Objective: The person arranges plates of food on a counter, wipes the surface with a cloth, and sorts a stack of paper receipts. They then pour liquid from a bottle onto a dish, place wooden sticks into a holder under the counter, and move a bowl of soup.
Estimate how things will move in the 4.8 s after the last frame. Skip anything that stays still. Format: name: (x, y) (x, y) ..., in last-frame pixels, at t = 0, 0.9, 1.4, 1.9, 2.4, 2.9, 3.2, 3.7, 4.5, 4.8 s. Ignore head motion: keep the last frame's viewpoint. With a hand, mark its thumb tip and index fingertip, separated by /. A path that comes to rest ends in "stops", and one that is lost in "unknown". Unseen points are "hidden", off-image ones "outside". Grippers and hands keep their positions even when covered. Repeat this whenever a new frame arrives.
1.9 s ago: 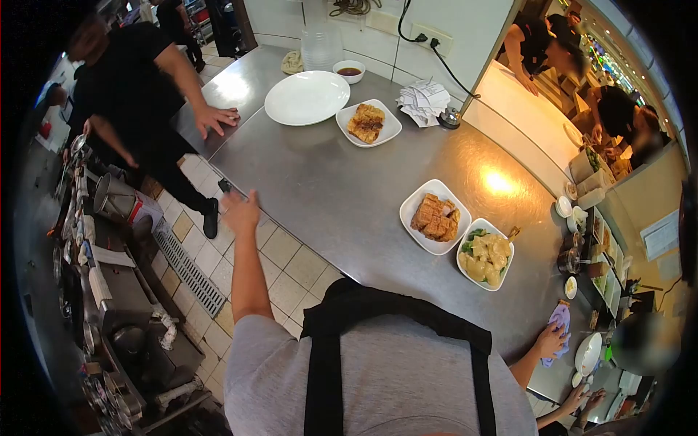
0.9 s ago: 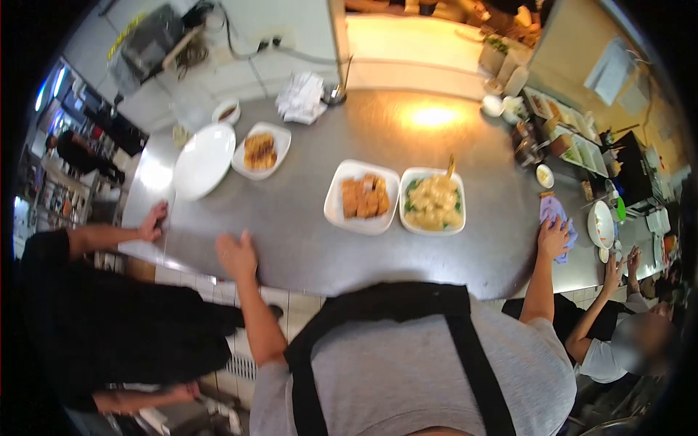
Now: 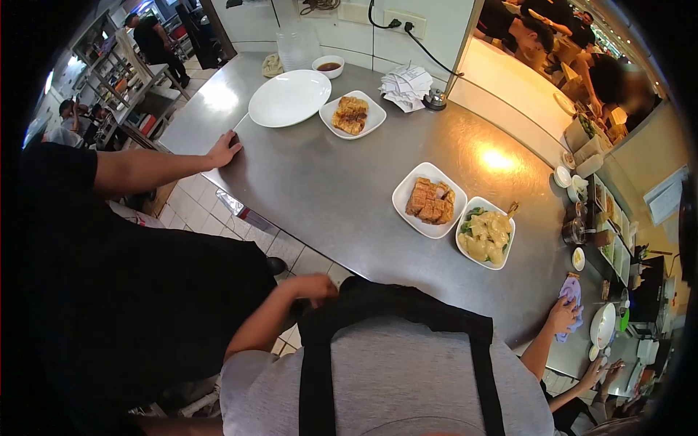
left hand: (335, 295)/(329, 299) (351, 183)/(349, 171) (340, 146)/(335, 130) (348, 133)/(348, 114) (348, 173)/(344, 159) (350, 175)/(351, 166) (350, 175)/(351, 166) (348, 175)/(349, 166) (369, 147)/(349, 125) (376, 139)/(359, 118)

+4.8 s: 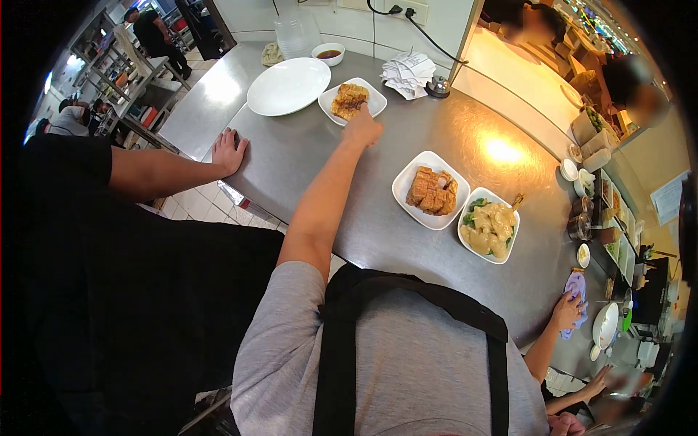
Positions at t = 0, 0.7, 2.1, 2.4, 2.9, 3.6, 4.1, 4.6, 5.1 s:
purple cloth: (574, 299) (575, 299) (574, 299) (575, 298) (575, 299) (580, 301) (589, 300) (591, 302) (576, 301)
left hand: (376, 127)/(358, 106) (379, 128)/(358, 105) (381, 154)/(374, 138) (375, 172)/(374, 161) stops
right hand: (571, 293)/(581, 293) (571, 293)/(582, 294) (571, 293)/(582, 293) (571, 293)/(581, 293) (571, 293)/(581, 294) (581, 292)/(587, 295) (554, 378)/(562, 371) (545, 401)/(556, 388) (573, 294)/(584, 298)

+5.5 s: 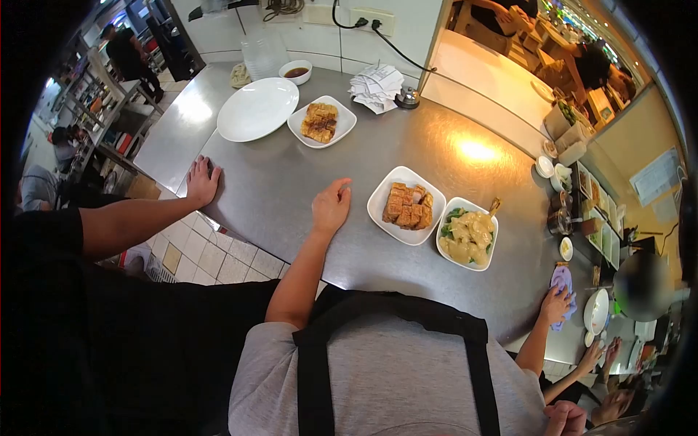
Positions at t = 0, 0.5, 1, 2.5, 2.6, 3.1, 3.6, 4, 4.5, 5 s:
purple cloth: (562, 292) (562, 293) (537, 307) (524, 301) stops
wooden clothespin: (562, 263) (562, 263) (562, 263) (566, 266) (560, 263) (552, 271) (541, 311) (520, 355) (549, 284) (545, 276)
left hand: (348, 190)/(347, 182) (349, 192)/(349, 182) (361, 191)/(363, 185) (340, 258)/(317, 241) (338, 259)/(311, 244) (324, 283)/(302, 276) (388, 315)/(386, 308) (382, 333)/(390, 315) (410, 326)/(408, 314) (388, 106)/(373, 105)
right hand: (557, 287)/(567, 287) (553, 286)/(565, 283) (529, 312)/(540, 304) (554, 271)/(557, 267) (567, 276)/(569, 271) (557, 286)/(562, 283) (542, 326)/(548, 324) (517, 366)/(517, 365) (559, 293)/(566, 290) (510, 269)/(502, 259)

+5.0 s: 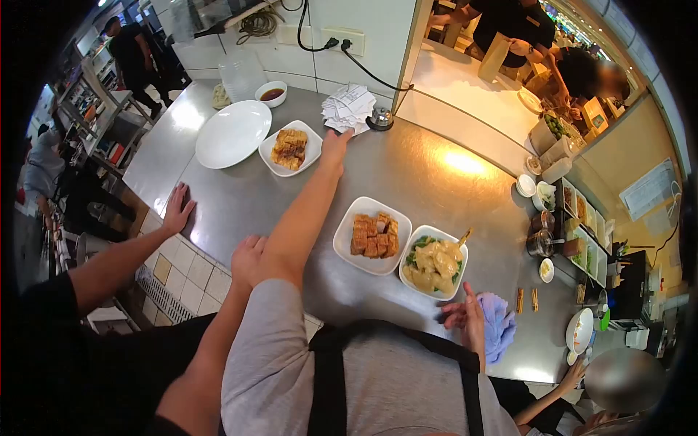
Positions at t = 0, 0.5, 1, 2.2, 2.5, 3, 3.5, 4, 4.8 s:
stack of paper receipts: (349, 109) (351, 110) (360, 157) (331, 243) (323, 248) stops
white dish of sliced fried pork: (372, 235) (372, 235) (372, 235) (430, 241) stops
white dish of broccoli in creamy sauce: (434, 263) (438, 264) (461, 239) (493, 253) stops
left hand: (350, 131)/(339, 129) (356, 121)/(348, 119) (360, 170)/(354, 161) (322, 263)/(318, 246) (303, 267)/(291, 251) (312, 261)/(312, 257) (308, 262)/(313, 257) (310, 262)/(310, 248) (312, 263)/(315, 251)
right hand: (470, 298)/(465, 286) (456, 293)/(455, 281) (482, 264)/(476, 257) (404, 284)/(404, 275) (333, 265)/(327, 246) (342, 243)/(339, 237) (328, 263)/(326, 248) (340, 236)/(347, 231) (350, 234)/(353, 223)

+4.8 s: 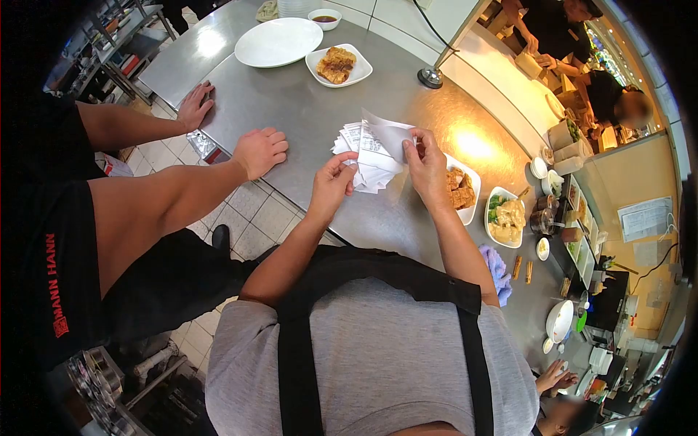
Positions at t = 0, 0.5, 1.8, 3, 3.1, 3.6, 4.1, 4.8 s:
stack of paper receipts: (372, 153) (371, 153) (365, 150) stops
left hand: (356, 167)/(359, 157) (359, 170)/(365, 158) (352, 172)/(350, 157) (353, 177)/(353, 160) (354, 177)/(353, 159) (350, 179)/(348, 159) stops
right hand: (405, 145)/(409, 136) (396, 150)/(400, 137) (390, 160)/(381, 148) (370, 167)/(370, 156) (371, 167)/(370, 155) (384, 147)/(384, 136) (370, 160)/(368, 143) (382, 147)/(380, 137)

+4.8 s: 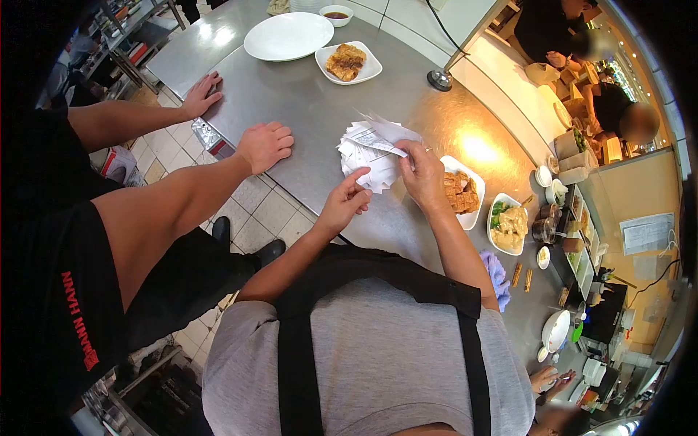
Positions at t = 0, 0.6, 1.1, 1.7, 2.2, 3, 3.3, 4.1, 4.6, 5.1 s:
stack of paper receipts: (375, 153) (380, 148) (395, 153) (412, 67) stops
white dish of sliced fried pork: (461, 193) (461, 193) (461, 193) (461, 193) (458, 193) (465, 172) stops
wooden clothespin: (516, 275) (516, 275) (516, 275) (516, 275) (516, 275) (516, 275) (510, 273) (507, 306) (501, 335) (495, 345)
wooden clothespin: (528, 279) (528, 279) (528, 279) (528, 279) (528, 279) (532, 280) (532, 288) (529, 311) stops
left hand: (368, 194)/(368, 171) (359, 162)/(357, 143) (411, 152)/(408, 144) (410, 152)/(413, 135) (431, 208)/(431, 195) (321, 176)/(316, 162) (371, 232)/(377, 215) (367, 294)/(377, 285) (361, 278)/(364, 262) (365, 283)/(364, 269)
right hand: (402, 158)/(400, 147) (390, 178)/(386, 169) (457, 257)/(458, 251) (511, 287)/(518, 282) (534, 261)/(536, 257) (535, 288)/(537, 282) (522, 287)/(523, 283) (510, 318)/(514, 316) (508, 343)/(513, 342) (495, 358)/(501, 353)

